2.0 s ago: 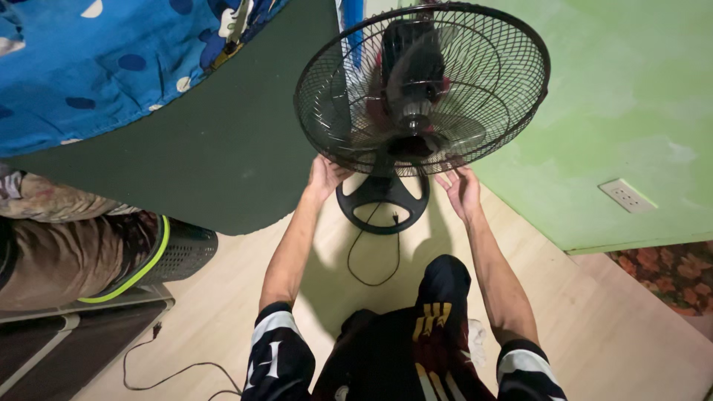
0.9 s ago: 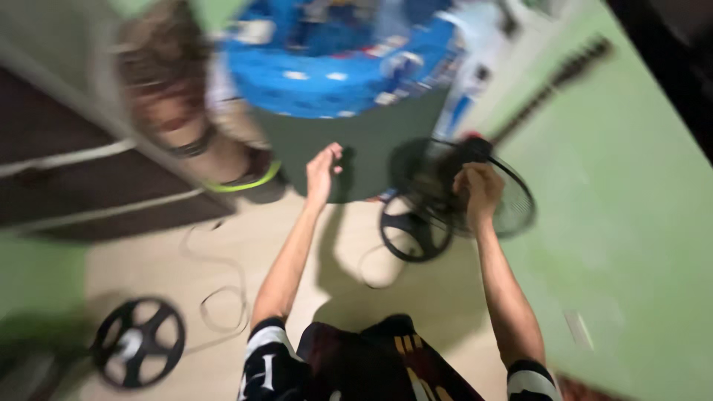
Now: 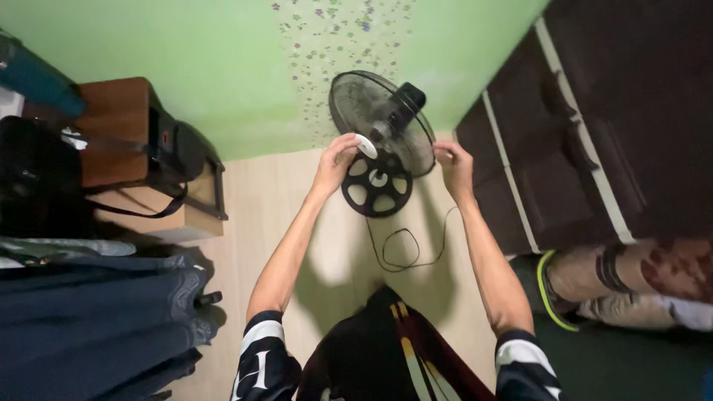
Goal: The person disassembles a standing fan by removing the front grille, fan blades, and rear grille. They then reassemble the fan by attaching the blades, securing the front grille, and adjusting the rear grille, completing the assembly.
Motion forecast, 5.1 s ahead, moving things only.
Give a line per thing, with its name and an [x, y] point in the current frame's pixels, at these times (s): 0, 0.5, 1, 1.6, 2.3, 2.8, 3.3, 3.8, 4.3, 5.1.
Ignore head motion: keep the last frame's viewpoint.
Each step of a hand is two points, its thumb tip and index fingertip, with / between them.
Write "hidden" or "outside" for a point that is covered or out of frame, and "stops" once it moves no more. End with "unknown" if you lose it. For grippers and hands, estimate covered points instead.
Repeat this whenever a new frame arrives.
black standing fan: [388, 136] [382, 151] [393, 145] [395, 147] [394, 149] [393, 143] [392, 134] [380, 121] [379, 119] [369, 109]
front wire grille with white badge: [370, 136] [364, 126] [370, 116] [376, 128] [388, 135] [383, 135] [373, 120] [350, 110] [350, 109] [344, 105]
left hand: [355, 151]/[359, 142] [350, 91]/[358, 83] [361, 103]/[365, 87] [375, 101]/[378, 87] [404, 103]/[407, 99] [399, 101]/[402, 96] [364, 75]/[367, 69] [307, 70]/[310, 68] [311, 78]/[312, 86] [314, 83]/[303, 84]
right hand: [437, 151]/[436, 143] [393, 110]/[388, 97] [406, 99]/[401, 92] [454, 136]/[450, 134] [459, 157]/[463, 153] [461, 154]/[461, 153] [398, 87]/[399, 86] [337, 61]/[347, 56] [330, 55]/[341, 49] [330, 54]/[340, 50]

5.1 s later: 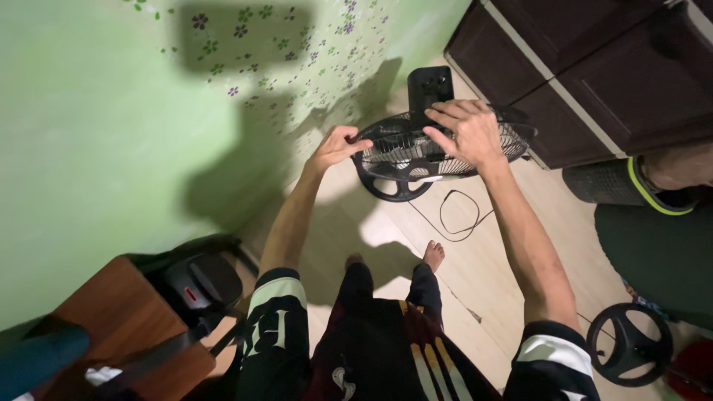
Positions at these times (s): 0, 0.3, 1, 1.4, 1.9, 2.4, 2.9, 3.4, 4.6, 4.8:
black standing fan: [426, 128] [423, 124] [429, 125] [432, 129] [414, 124] [414, 124] [416, 110] [419, 105] [424, 94] [426, 94]
front wire grille with white badge: [437, 163] [436, 161] [437, 160] [436, 166] [413, 155] [404, 133] [420, 133] [429, 134] [440, 133] [443, 133]
left hand: [369, 145]/[349, 149] [370, 145]/[355, 148] [350, 124]/[341, 145] [337, 137]/[340, 144] [346, 165]/[344, 158] [344, 154]/[347, 144] [348, 158]/[363, 147] [359, 150]/[368, 142] [357, 152]/[365, 148] [345, 165]/[352, 161]
right hand: [426, 130]/[431, 115] [428, 128]/[431, 111] [425, 129]/[427, 114] [479, 122]/[477, 111] [519, 139]/[509, 137] [444, 155]/[431, 161] [439, 153]/[434, 150] [441, 155]/[429, 145] [447, 146]/[438, 139] [451, 146]/[441, 140]

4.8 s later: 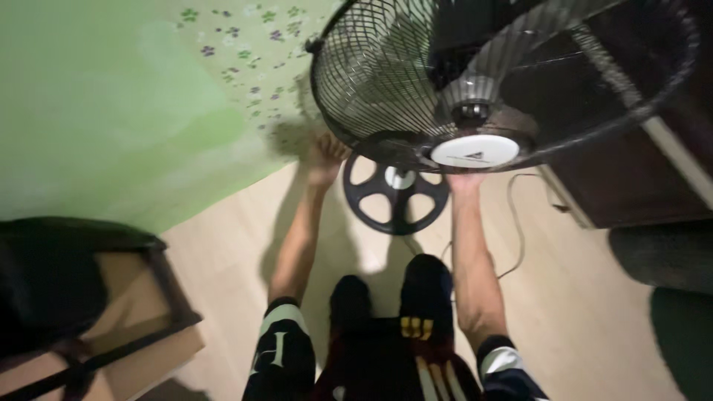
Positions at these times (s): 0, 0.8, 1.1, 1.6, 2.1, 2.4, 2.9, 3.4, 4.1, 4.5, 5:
black standing fan: [459, 84] [425, 79] [425, 69] [430, 75] [415, 80] stops
front wire grille with white badge: [481, 123] [442, 104] [441, 89] [444, 66] [442, 135] [426, 220] [428, 247] [450, 248] [471, 263] [464, 262] [464, 262]
translucent fan blades: [471, 89] [471, 89] [471, 89] [471, 89] [471, 89] [471, 89] [471, 89] [471, 89] [471, 89] [471, 89] [434, 82]
black blade cap nut: [471, 113] [471, 113] [471, 113] [471, 113] [471, 113] [471, 113] [471, 113] [471, 113] [471, 113] [471, 113] [424, 102]
left hand: [325, 140]/[336, 137] [319, 122]/[333, 117] [291, 66]/[292, 48] [291, 17]/outside [311, 107]/[304, 79] [319, 186]/[325, 173] [360, 239]/[356, 213] [378, 232]/[379, 216] [377, 210]/[380, 197] [370, 146]/[372, 130] [425, 69]/[432, 61]
right hand: [491, 146]/[477, 132] [543, 143]/[528, 130] [605, 98]/[593, 83] [620, 91]/[605, 77] [595, 155]/[580, 139] [530, 205]/[520, 205] [489, 275]/[490, 261] [488, 291]/[498, 280] [480, 316]/[478, 310] [473, 221]/[463, 224] [437, 93]/[399, 115]

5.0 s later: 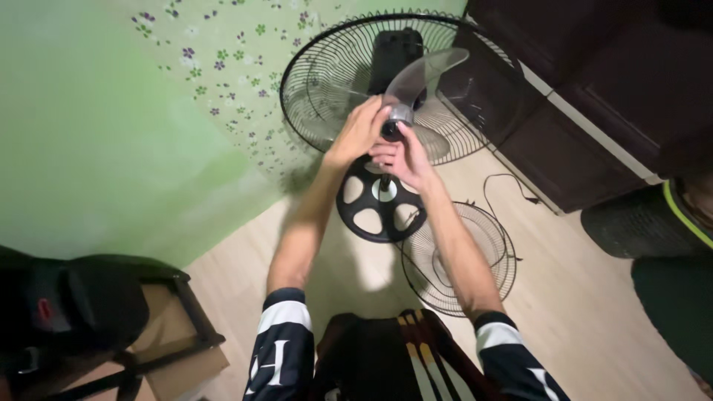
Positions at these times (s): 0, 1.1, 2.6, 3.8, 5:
left hand: [387, 107]/[392, 100] [398, 107]/[396, 106] [381, 108]/[385, 104] [394, 147]/[393, 102] [395, 154]/[393, 108]
right hand: [404, 121]/[378, 141] [395, 129]/[389, 154] [391, 175]/[399, 176] [390, 155]/[406, 145] [420, 140]/[393, 154]

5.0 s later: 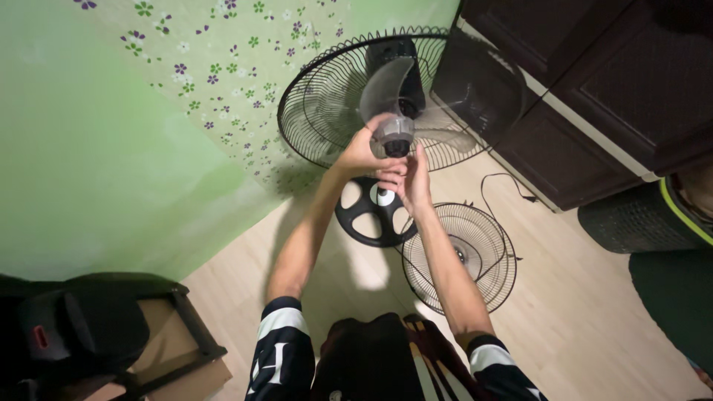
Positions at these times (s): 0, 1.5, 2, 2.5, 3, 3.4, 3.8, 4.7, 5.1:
translucent fan blades: [396, 128] [395, 132] [395, 134] [396, 133] [396, 135] [402, 115] [402, 115] [383, 144] [377, 149]
black blade cap nut: [397, 147] [401, 161] [422, 186] [468, 258] [464, 262] [469, 261] [464, 266] [464, 293] [464, 293]
left hand: [397, 164]/[394, 117] [399, 154]/[399, 116] [401, 159]/[395, 122] [399, 158]/[391, 122] [395, 157]/[383, 123] [409, 207]/[409, 196] [460, 253]/[463, 247] [364, 144]/[359, 145] [376, 153]/[369, 130]
right hand: [421, 147]/[395, 162] [413, 152]/[392, 158] [420, 172]/[418, 174] [467, 242]/[461, 244] [456, 251]/[459, 248] [465, 259]/[475, 250] [458, 268]/[472, 262] [395, 150]/[404, 128] [393, 160]/[400, 128]

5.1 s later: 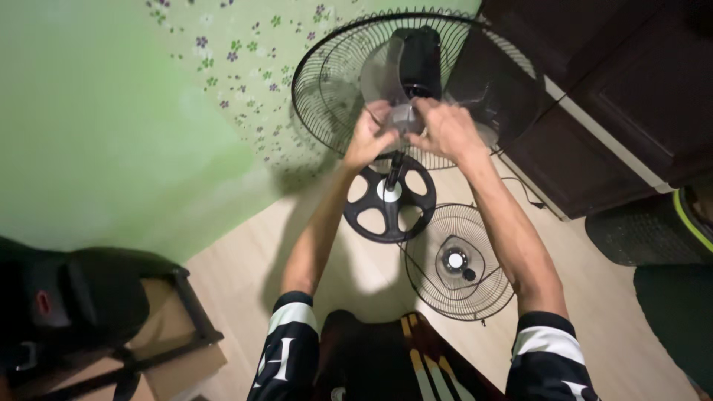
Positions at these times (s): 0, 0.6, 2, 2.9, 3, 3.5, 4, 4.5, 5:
black standing fan: [412, 98] [412, 98] [412, 98] [412, 98] [412, 98] [405, 71] stops
translucent fan blades: [403, 117] [416, 139] [471, 247] [440, 231] stops
black rear grille lock nut: [418, 92] [418, 92] [418, 92] [395, 64] [394, 62] [409, 60] [410, 56] [407, 65] [402, 60]
left hand: [393, 131]/[387, 107] [409, 161]/[408, 132] [465, 211]/[468, 204] [343, 15]/outside outside outside outside outside [386, 99]/[392, 71]
right hand: [411, 137]/[421, 105] [418, 161]/[423, 129] [475, 255]/[485, 257] [410, 74]/[390, 99] [404, 70]/[393, 98] [396, 86]/[418, 96] [412, 91]/[421, 92] [414, 73]/[393, 97] [395, 78]/[407, 98]

